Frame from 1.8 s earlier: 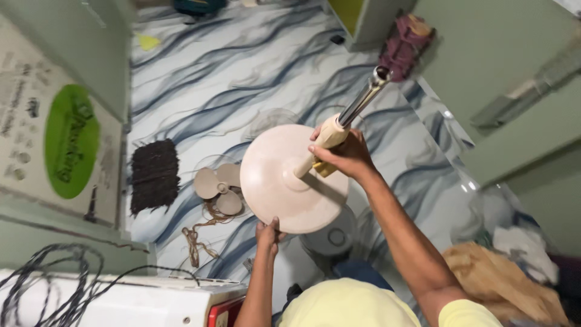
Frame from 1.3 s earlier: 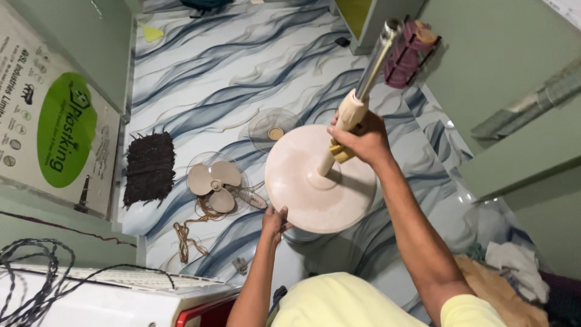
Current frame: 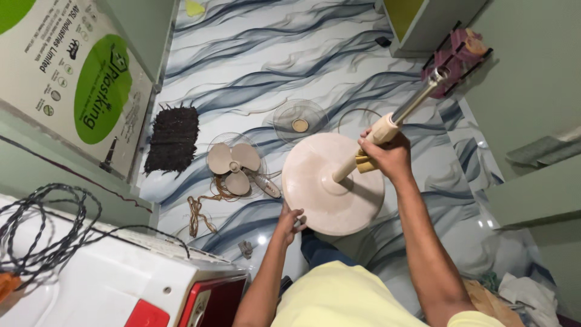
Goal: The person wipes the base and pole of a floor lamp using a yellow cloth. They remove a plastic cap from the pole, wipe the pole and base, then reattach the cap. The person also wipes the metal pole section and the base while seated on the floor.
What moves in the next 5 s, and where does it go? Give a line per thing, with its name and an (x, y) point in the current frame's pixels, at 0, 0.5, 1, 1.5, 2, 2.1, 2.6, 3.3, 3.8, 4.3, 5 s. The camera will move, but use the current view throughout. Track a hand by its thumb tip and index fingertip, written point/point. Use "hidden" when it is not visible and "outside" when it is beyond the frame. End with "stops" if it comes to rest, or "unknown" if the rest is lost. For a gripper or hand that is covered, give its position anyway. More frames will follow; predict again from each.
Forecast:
beige stand with round base and metal pole: (343, 173) (346, 155) (329, 134) (324, 135) (326, 137) (326, 136) (327, 137) (333, 141) stops
yellow cloth: (365, 163) (356, 146) hidden hidden hidden hidden (359, 131) (346, 113) (346, 102) (347, 117) (348, 122)
left hand: (301, 211)/(292, 198) (344, 162)/(328, 138) (351, 111)/(346, 101) (343, 115)/(338, 108) (346, 117)/(335, 102) (345, 114)/(338, 98) (341, 112)/(335, 109) (337, 124)/(331, 116) stops
right hand: (362, 140)/(368, 134) (352, 132)/(356, 128) (340, 118)/(341, 118) (333, 125)/(335, 121) (331, 129)/(330, 127) (333, 129)/(330, 128) (358, 125)/(355, 123) (342, 110)/(335, 101) (341, 107)/(337, 98) (339, 115)/(335, 110) (338, 121)/(334, 116)

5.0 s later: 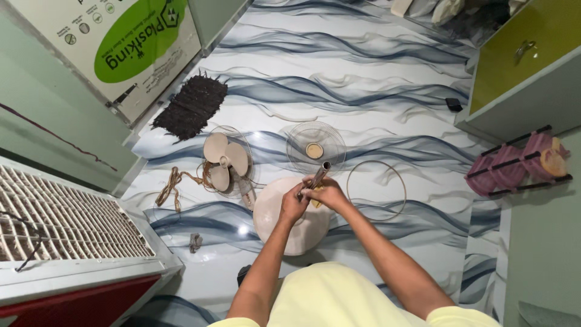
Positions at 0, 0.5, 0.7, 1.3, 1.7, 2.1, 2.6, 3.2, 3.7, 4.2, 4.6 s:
beige stand with round base and metal pole: (295, 209) (295, 212) (294, 217) (297, 204) (295, 205) (294, 208) (292, 206) (286, 205) stops
yellow cloth: (316, 197) (313, 198) (316, 202) (311, 202) (308, 202) (311, 203) (320, 178) (337, 142) (327, 163) (308, 188) (334, 191)
left hand: (309, 193)/(308, 180) (308, 199)/(309, 184) (312, 201)/(310, 186) (315, 189)/(315, 179) (318, 194)/(314, 179) (317, 192)/(313, 179) (312, 194)/(308, 179) (304, 186)/(306, 176) (303, 183)/(305, 177) (306, 187)/(309, 175) (309, 187)/(309, 177)
right hand: (305, 190)/(306, 182) (304, 175)/(309, 185) (306, 173)/(313, 182) (300, 186)/(301, 189) (302, 180)/(304, 188) (300, 180)/(305, 186) (320, 182)/(320, 169) (340, 151)/(335, 131) (329, 168)/(335, 156) (314, 196)/(304, 184) (333, 171)/(334, 175)

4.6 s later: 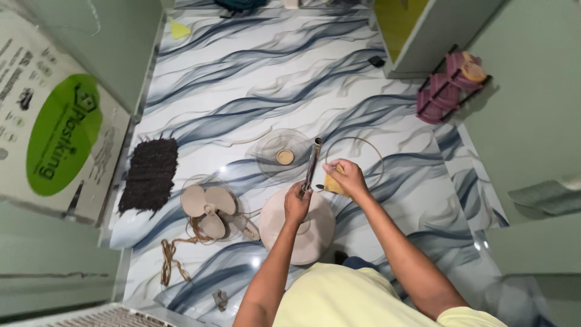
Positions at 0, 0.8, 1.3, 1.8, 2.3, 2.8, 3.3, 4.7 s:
beige stand with round base and metal pole: (300, 216) (314, 211) (328, 192) (331, 181) (284, 246) (245, 272) (237, 246) (222, 236)
yellow cloth: (334, 183) (342, 162) (338, 157) (338, 159) (299, 187) hidden hidden (198, 226)
left hand: (310, 191)/(305, 182) (323, 182)/(314, 177) (324, 169)/(319, 168) (308, 176)/(302, 178) (256, 241)/(265, 247) (215, 277)/(220, 284) (204, 257)/(216, 262) (193, 240)/(194, 241)
right hand: (325, 167)/(326, 170) (329, 162)/(321, 157) (328, 156)/(322, 154) (324, 160)/(312, 161) (287, 197)/(283, 196) (329, 208)/(331, 211) (310, 174)/(313, 174) (187, 237)/(183, 227)

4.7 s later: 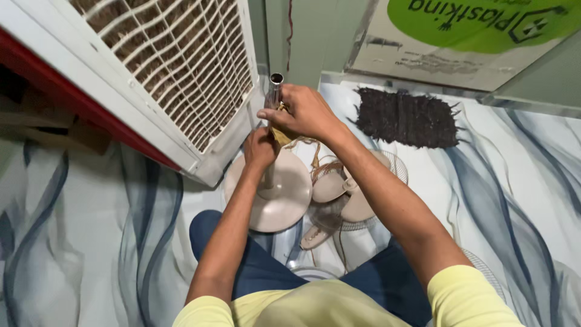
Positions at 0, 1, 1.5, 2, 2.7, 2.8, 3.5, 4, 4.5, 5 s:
beige stand with round base and metal pole: (269, 176) (265, 170) (264, 170) (268, 180) (270, 174) (269, 172) (271, 163) (270, 172) stops
yellow cloth: (282, 134) (284, 143) (308, 142) (324, 180) (327, 195) (325, 195) (327, 185) (328, 172) (322, 176) (317, 176)
left hand: (274, 134)/(273, 136) (277, 134)/(277, 132) (267, 130)/(262, 124) (258, 131)/(253, 124) (267, 105)/(259, 98) (263, 100)/(257, 95) (263, 120)/(253, 111) (325, 175)/(331, 172) (319, 181)/(324, 172) (317, 184)/(319, 170)
right hand: (261, 116)/(283, 110) (265, 125)/(285, 119) (307, 117)/(307, 120) (326, 184)/(327, 164) (326, 195)/(326, 182) (325, 196)/(326, 183) (328, 184)/(324, 175) (339, 178)/(344, 166) (337, 183)/(342, 180) (332, 182)/(336, 179)

